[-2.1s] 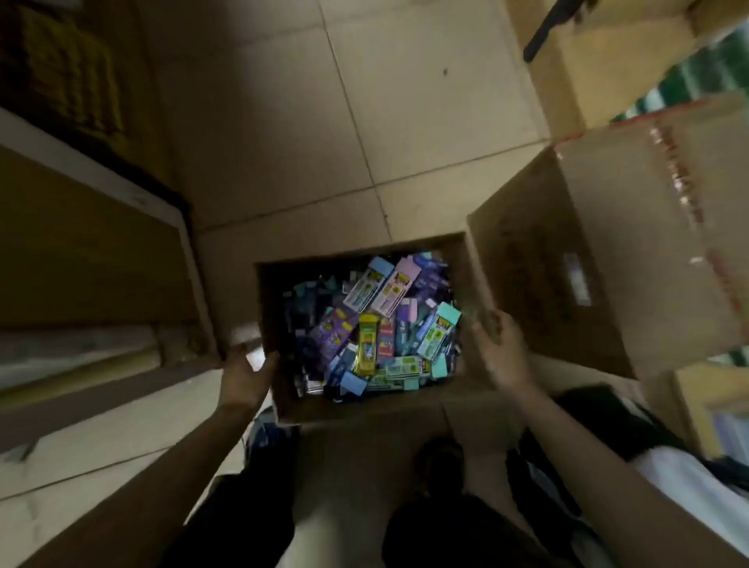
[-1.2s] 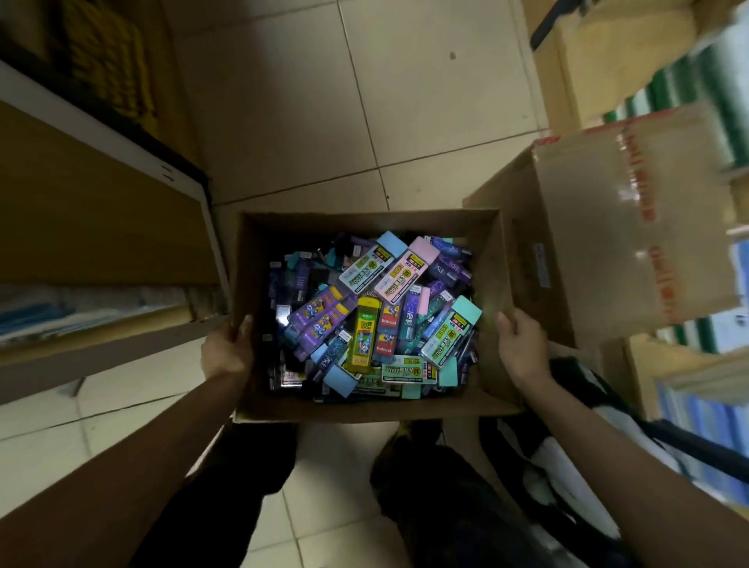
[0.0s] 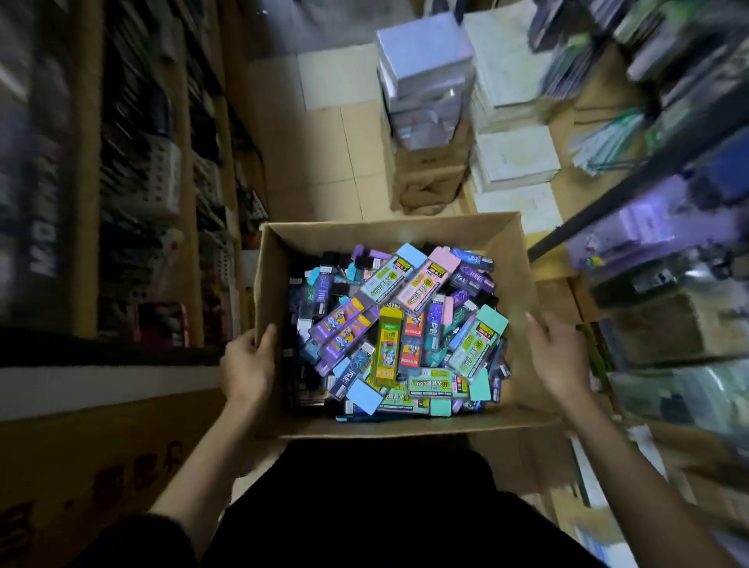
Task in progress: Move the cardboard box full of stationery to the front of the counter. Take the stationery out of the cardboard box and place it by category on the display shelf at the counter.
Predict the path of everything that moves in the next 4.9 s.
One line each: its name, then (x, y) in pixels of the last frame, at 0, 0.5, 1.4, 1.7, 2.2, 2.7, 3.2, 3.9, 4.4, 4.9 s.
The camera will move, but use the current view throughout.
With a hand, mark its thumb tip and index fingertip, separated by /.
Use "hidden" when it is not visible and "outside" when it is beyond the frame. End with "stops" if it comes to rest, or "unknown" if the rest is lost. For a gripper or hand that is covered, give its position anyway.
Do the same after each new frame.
open cardboard box of stationery: (396, 326) (368, 95) outside outside outside outside outside outside outside outside
left hand: (272, 324)/(276, 348) (255, 119)/(253, 139) outside outside outside outside outside outside outside outside
right hand: (529, 314)/(524, 332) (475, 75)/(474, 87) outside outside outside outside outside outside outside outside

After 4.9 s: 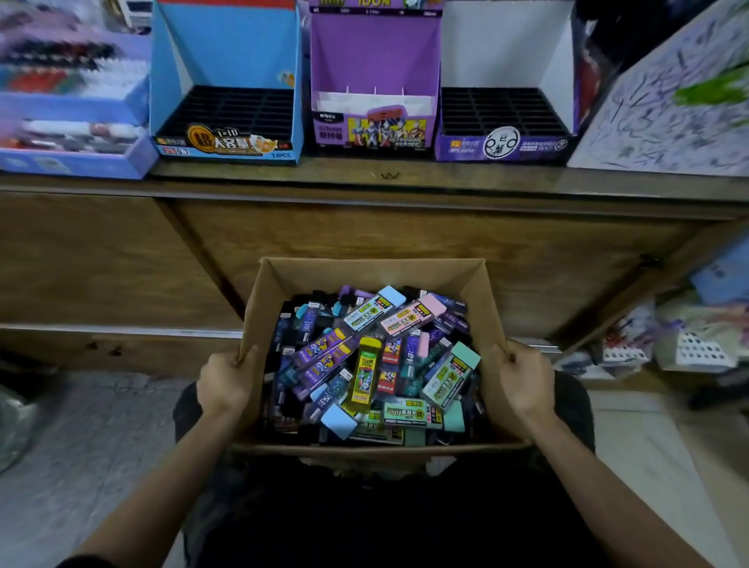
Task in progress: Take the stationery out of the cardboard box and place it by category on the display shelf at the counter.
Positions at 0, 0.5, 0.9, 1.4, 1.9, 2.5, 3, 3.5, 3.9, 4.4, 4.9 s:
slim dark lead tube with black cap: hidden hidden hidden hidden hidden hidden (404, 284) (393, 263) (399, 215) (229, 11) (206, 52)
wide pink lead case: (413, 315) (413, 315) (417, 311) (413, 336) (388, 349) (398, 356) (393, 330) (374, 303) (331, 233) (150, 152) (114, 165)
wide light-blue lead case: (373, 309) (373, 309) (382, 300) (341, 340) (339, 337) (340, 333) (351, 306) (343, 263) (285, 167) (4, 32) outside
blue lead case with red label: (391, 351) (391, 351) (391, 351) (391, 351) (394, 311) (385, 320) (373, 300) (356, 254) (307, 171) (75, 67) (19, 79)
purple lead case with yellow label: (321, 347) (321, 347) (321, 347) (321, 347) (321, 298) hidden hidden hidden hidden hidden hidden
left hand: (253, 343)/(252, 364) (317, 324)/(315, 314) (379, 315)/(363, 311) (329, 357)/(319, 366) (341, 364)/(315, 335) (336, 360)/(327, 352) (357, 315)/(364, 313) (371, 291)/(370, 282) (324, 224)/(329, 217) (135, 139)/(145, 133) (97, 151)/(108, 142)
right hand: (497, 347)/(499, 371) (443, 320)/(450, 322) (410, 310)/(435, 322) (412, 342)/(419, 336) (385, 348)/(408, 334) (397, 362)/(408, 341) (389, 336)/(399, 313) (389, 291)/(389, 281) (396, 217)/(394, 206) (220, 15)/outside (194, 51)/(200, 41)

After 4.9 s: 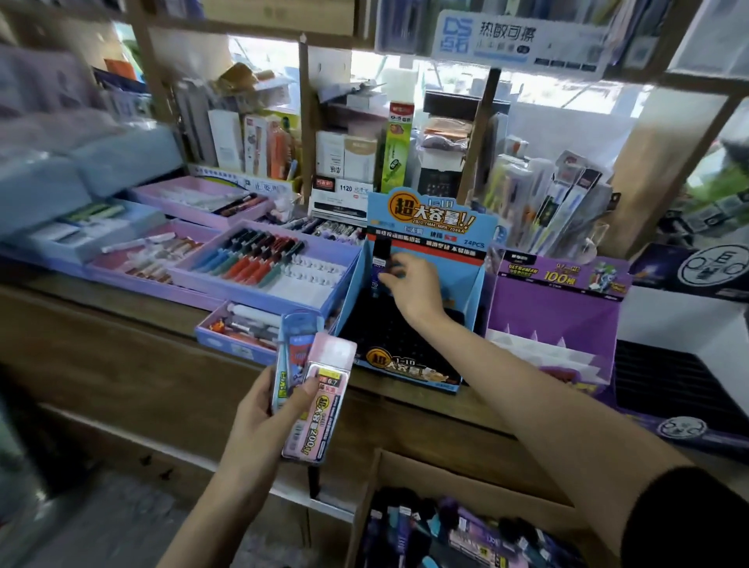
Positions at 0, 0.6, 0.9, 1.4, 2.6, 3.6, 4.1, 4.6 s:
slim dark lead tube with black cap: (380, 265) (393, 293) stops
wide pink lead case: (320, 398) (347, 393) (440, 398) (713, 331) (621, 315) (630, 314) stops
wide light-blue lead case: (282, 369) (307, 364) (400, 365) (531, 349) (525, 357) (458, 368) (478, 376) (644, 335)
blue lead case with red label: (300, 349) (324, 346) (425, 349) (565, 371) (563, 373) (524, 286) (510, 312) (509, 311)
purple lead case with yellow label: hidden hidden hidden hidden hidden hidden (458, 341) (536, 345)
left hand: (314, 387)/(316, 369) (341, 385)/(343, 363) (436, 385)/(432, 362) (558, 363)/(557, 349) (562, 372)/(542, 357) (458, 359)/(462, 353) (480, 365)/(470, 354) (537, 344)/(545, 348)
right hand: (380, 273)/(384, 263) (394, 272)/(382, 297) (460, 359)/(452, 350) (740, 311)/(744, 301) (635, 307)/(651, 325) (518, 283)/(521, 287) (514, 306)/(517, 302) (675, 326)/(671, 315)

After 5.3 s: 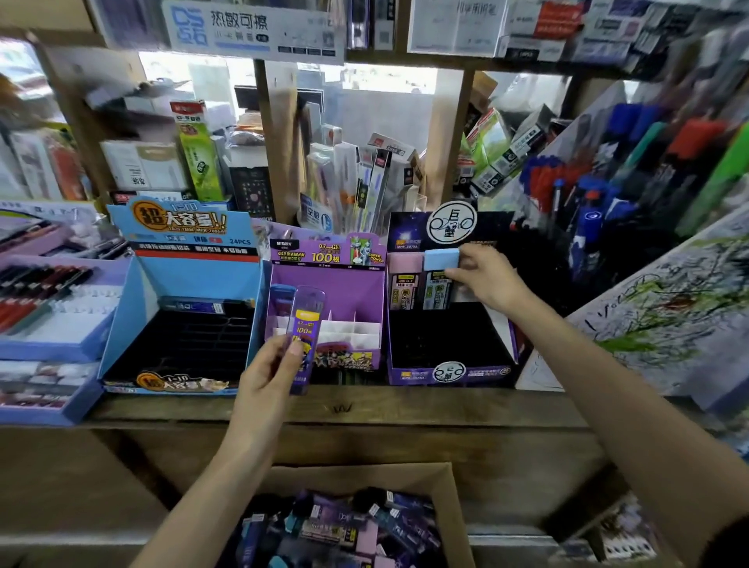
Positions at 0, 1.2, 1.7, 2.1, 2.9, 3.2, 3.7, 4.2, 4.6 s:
slim dark lead tube with black cap: (205, 307) (205, 307) (205, 307) (205, 307) (205, 278) (187, 285) (168, 283) stops
purple lead case with yellow label: (303, 340) (320, 280) (313, 305) stops
left hand: (299, 340)/(312, 334) (244, 361)/(220, 336) (197, 378)/(189, 345) (127, 376)/(100, 355) (125, 368)/(110, 350) (124, 369)/(111, 350) (124, 370)/(110, 354) (98, 378)/(95, 355) (234, 559)/(235, 530)
right hand: (445, 272)/(443, 267) (321, 271)/(321, 260) (312, 300)/(323, 277) (181, 304)/(182, 283) (195, 269)/(197, 255) (176, 279)/(172, 265) (155, 274)/(179, 285) (187, 337)/(188, 313) (338, 558)/(342, 541)

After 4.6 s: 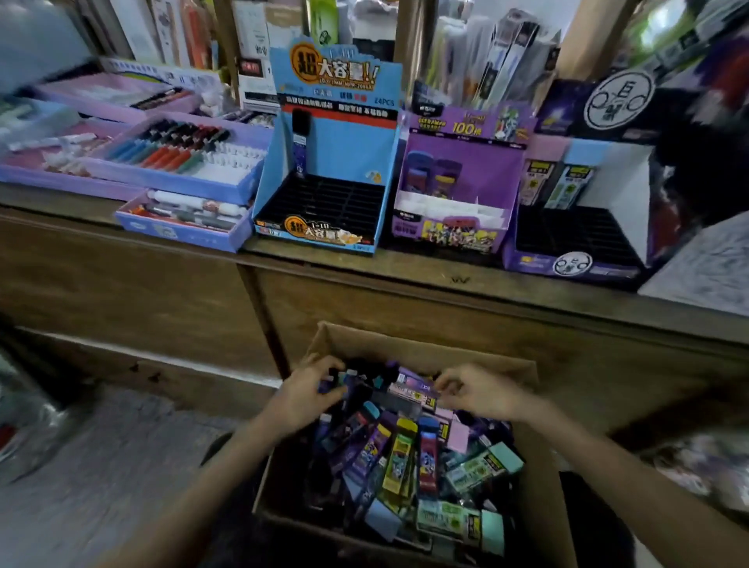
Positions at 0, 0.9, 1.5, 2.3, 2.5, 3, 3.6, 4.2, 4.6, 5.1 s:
blue lead case with red label: (428, 457) (416, 443) (446, 450) (455, 365) (461, 347) (500, 153) (422, 170) stops
yellow lead case: (400, 457) (396, 464) (433, 462) (432, 374) (434, 350) (405, 240) (385, 225) (426, 218) (499, 141) (479, 175)
purple lead case with yellow label: (371, 449) (361, 459) (356, 459) (419, 349) hidden hidden hidden (410, 197) (397, 229) (401, 236)
teal lead case with red label: (350, 427) (366, 422) (352, 431) (401, 349) (407, 330) (379, 229) (358, 218) (389, 217) (376, 211) (383, 216)
left hand: (346, 386)/(345, 368) (363, 438)/(335, 425) (351, 445)/(342, 442) (434, 370)/(416, 346) (439, 356)/(422, 326) (410, 250)/(404, 223) (391, 234)/(384, 207) (416, 221)/(414, 206) (400, 219)/(396, 203) (404, 222)/(403, 208)
right hand: (434, 403)/(434, 395) (392, 452)/(413, 434) (429, 454)/(433, 452) (434, 362)/(436, 351) (461, 334)/(449, 336) (508, 149)/(518, 130) (419, 175)/(431, 159) (425, 197)/(433, 174) (497, 135)/(516, 118) (472, 176)/(480, 165)

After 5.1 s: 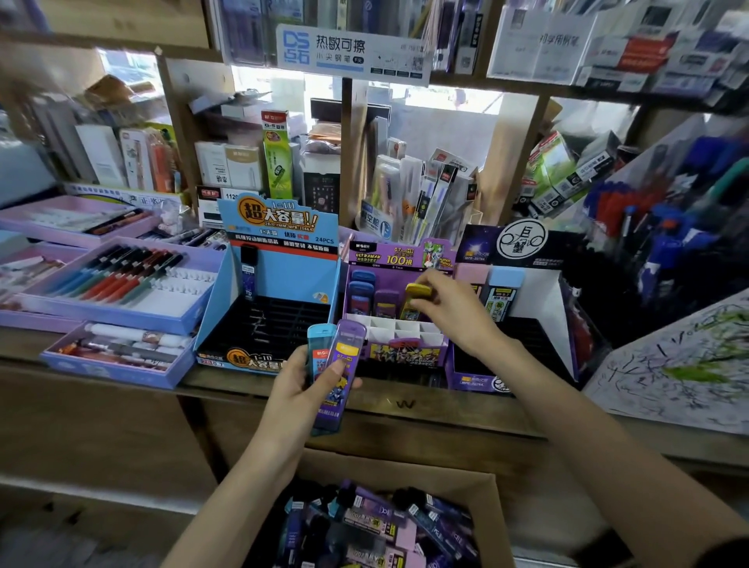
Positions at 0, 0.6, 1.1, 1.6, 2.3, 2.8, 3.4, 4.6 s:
purple lead case with yellow label: (339, 374) (376, 321) (388, 292) (383, 306) stops
teal lead case with red label: (320, 357) (340, 363) (321, 376) (350, 366) (443, 290) (431, 314) stops
left hand: (340, 363)/(341, 343) (351, 340)/(357, 331) (327, 350)/(335, 345) (357, 343)/(365, 339) (390, 363)/(392, 333) (382, 368)/(385, 340) (339, 533)/(340, 503) outside
right hand: (409, 302)/(415, 293) (384, 294)/(384, 285) (387, 273)/(392, 254) (384, 289)/(380, 285) (451, 278)/(448, 271) (430, 306)/(430, 295) (444, 478)/(435, 453) outside

